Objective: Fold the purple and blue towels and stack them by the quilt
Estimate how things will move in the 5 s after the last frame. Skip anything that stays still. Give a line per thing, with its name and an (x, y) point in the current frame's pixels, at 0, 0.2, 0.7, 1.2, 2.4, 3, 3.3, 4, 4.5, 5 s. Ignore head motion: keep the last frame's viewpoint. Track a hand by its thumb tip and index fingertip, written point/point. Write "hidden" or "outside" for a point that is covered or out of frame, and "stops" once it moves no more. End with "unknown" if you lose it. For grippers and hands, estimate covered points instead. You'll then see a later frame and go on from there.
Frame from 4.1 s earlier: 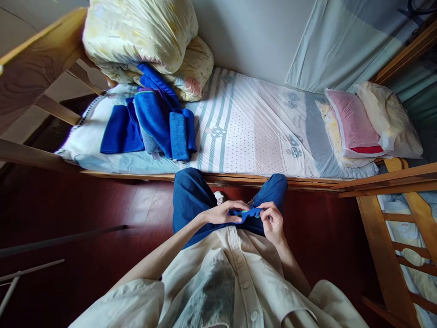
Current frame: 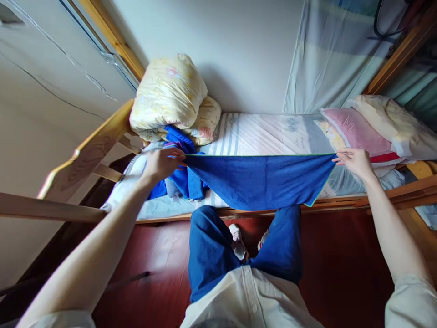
blue towel with green trim: (259, 180) (259, 172) (257, 148) (258, 174) (254, 184) stops
left hand: (184, 157)/(184, 157) (194, 142)/(195, 142) (191, 144)/(195, 144) (213, 193)/(214, 196) (244, 185)/(243, 178) (245, 185)/(244, 178) (244, 187)/(243, 178) (242, 187)/(241, 178) (241, 186)/(241, 179) (221, 188)/(219, 181)
right hand: (331, 153)/(333, 153) (320, 140)/(320, 142) (317, 148)/(312, 146) (300, 187)/(296, 188) (240, 185)/(238, 180) (265, 179)/(263, 175) (283, 177)/(286, 173) (289, 180)/(290, 174) stops

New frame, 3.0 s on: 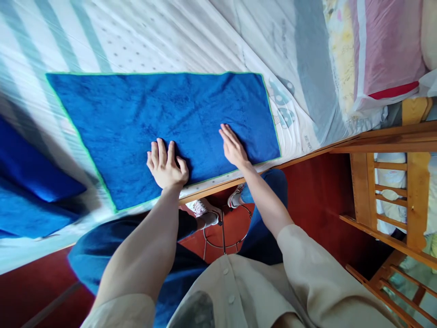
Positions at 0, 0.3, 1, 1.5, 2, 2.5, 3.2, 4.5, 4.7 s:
left hand: (185, 158)/(175, 141) (185, 160)/(174, 140) (179, 158)/(171, 140) (177, 157)/(170, 140) (125, 171)/(112, 155) (210, 129)/(205, 113) (122, 100)/(99, 81) (186, 147)/(176, 129) (185, 147)/(176, 129)
right hand: (222, 139)/(216, 128) (256, 131)/(258, 120) (265, 133)/(265, 121) (264, 133)/(264, 121) (263, 134)/(263, 122) (263, 134)/(264, 122) (263, 134)/(264, 123) (223, 95)/(224, 81) (253, 86)/(256, 75)

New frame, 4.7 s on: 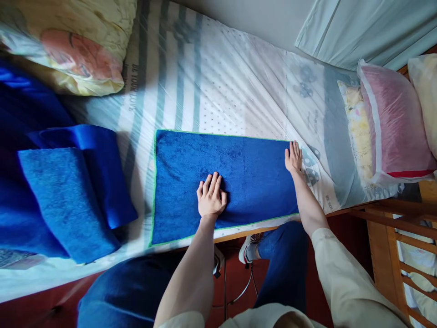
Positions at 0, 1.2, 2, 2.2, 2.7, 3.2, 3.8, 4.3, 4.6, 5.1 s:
blue towel with green trim: (229, 182) (229, 182) (233, 173) (235, 178) (232, 176) (237, 186) (242, 174) (226, 133) (227, 163) (229, 164)
left hand: (223, 190)/(222, 174) (256, 233)/(256, 227) (245, 229)/(249, 231) (245, 242)/(246, 244) (95, 237)/(90, 256) unknown
right hand: (288, 149)/(290, 141) (237, 135)/(238, 135) (239, 126)/(240, 127) (240, 116)/(246, 123) (322, 103)/(314, 114) (382, 199)/(381, 180) (334, 162)/(341, 157) (303, 151)/(306, 143) (273, 188)/(274, 183) (274, 193)/(279, 192)

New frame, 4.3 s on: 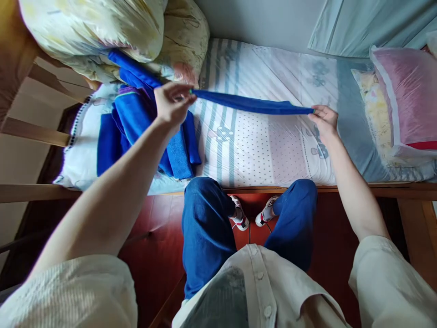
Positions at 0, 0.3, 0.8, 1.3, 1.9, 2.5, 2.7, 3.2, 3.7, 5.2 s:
blue towel with green trim: (253, 104) (253, 136) (254, 140) (254, 143) (254, 148) (252, 150) (251, 151) (251, 151) (250, 149) (253, 153)
left hand: (204, 96)/(190, 88) (218, 154)/(215, 151) (217, 160)/(212, 155) (220, 166)/(215, 162) (220, 170)/(214, 166) (219, 156)/(215, 153) (223, 138)/(220, 136) (224, 129)/(216, 125) (240, 140)/(235, 129) (220, 178)/(221, 172)
right hand: (305, 112)/(308, 107) (287, 154)/(288, 151) (289, 163)/(293, 162) (286, 170)/(291, 167) (285, 177)/(289, 172) (282, 153)/(286, 154) (285, 142)/(284, 138) (283, 130)/(284, 126) (269, 138)/(271, 128) (284, 172)/(285, 169)

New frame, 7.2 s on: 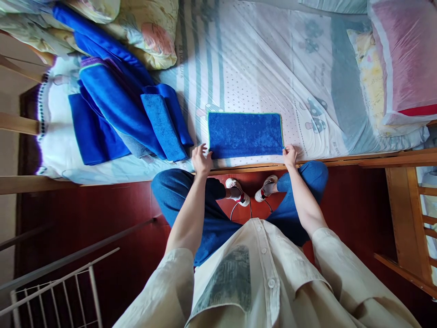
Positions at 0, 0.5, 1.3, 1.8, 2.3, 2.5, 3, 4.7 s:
blue towel with green trim: (245, 136) (246, 135) (246, 137) (247, 142) (246, 142) (246, 141) (246, 142) (245, 148)
left hand: (210, 151)/(209, 145) (221, 159)/(228, 151) (212, 152)/(212, 148) (209, 152)/(210, 151) (212, 152)/(213, 148) (220, 161)/(223, 153) (211, 159)/(221, 150) (209, 156)/(208, 155)
right hand: (284, 149)/(283, 146) (275, 155)/(270, 149) (280, 149)/(278, 145) (280, 149)/(281, 147) (279, 148)/(279, 145) (276, 156)/(272, 150) (281, 152)/(274, 148) (277, 147)/(282, 152)

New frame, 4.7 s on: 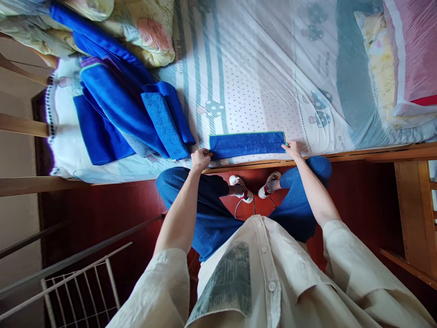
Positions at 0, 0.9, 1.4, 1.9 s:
left hand: (211, 154)/(210, 152) (216, 157)/(223, 148) (213, 146)/(213, 140) (210, 135)/(209, 134)
right hand: (279, 143)/(285, 148) (280, 150)/(273, 143) (279, 142)/(278, 135) (280, 135)/(282, 133)

